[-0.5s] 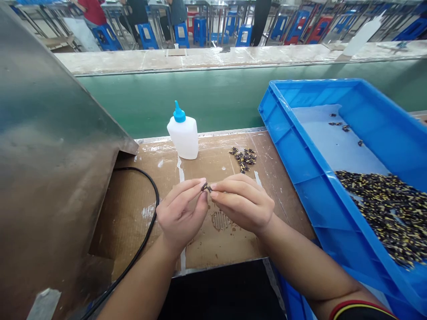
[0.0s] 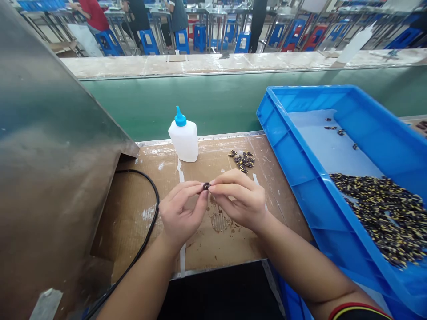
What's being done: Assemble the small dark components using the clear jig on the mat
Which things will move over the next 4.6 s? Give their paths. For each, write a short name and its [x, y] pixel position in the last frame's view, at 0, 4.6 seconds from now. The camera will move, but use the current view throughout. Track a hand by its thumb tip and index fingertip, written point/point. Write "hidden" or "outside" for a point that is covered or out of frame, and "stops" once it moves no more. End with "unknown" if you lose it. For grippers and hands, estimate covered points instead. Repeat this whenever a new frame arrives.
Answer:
left hand: [204, 193]/[205, 189] [203, 218]/[198, 217]
right hand: [214, 192]/[209, 195] [391, 287]/[377, 280]

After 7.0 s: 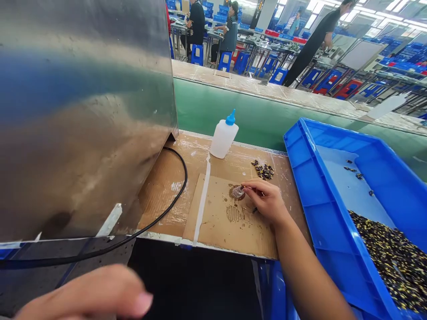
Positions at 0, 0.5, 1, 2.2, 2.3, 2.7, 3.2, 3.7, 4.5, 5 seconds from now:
small black and yellow component: [242, 188] [243, 185] [247, 183] [247, 184] [251, 180] [254, 175] [250, 178] [250, 179] stops
small dark rounded component: hidden hidden hidden hidden [229, 166] [232, 166] [240, 175] [242, 178] stops
right hand: [246, 188]/[241, 187] [246, 187]/[243, 185] [250, 184]/[247, 182] [250, 184]/[249, 185] [254, 180]/[253, 183] [257, 173]/[255, 173] [251, 183]/[252, 176] [252, 184]/[252, 179] stops

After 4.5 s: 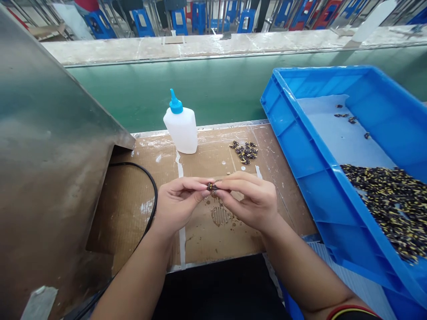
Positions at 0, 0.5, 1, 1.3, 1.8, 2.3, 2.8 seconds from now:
left hand: [211, 192]/[206, 191] [212, 191]/[207, 190] [211, 186]/[206, 184] [212, 185]/[208, 180] [213, 185]/[211, 179] [213, 187]/[215, 179] [211, 193]/[215, 185]

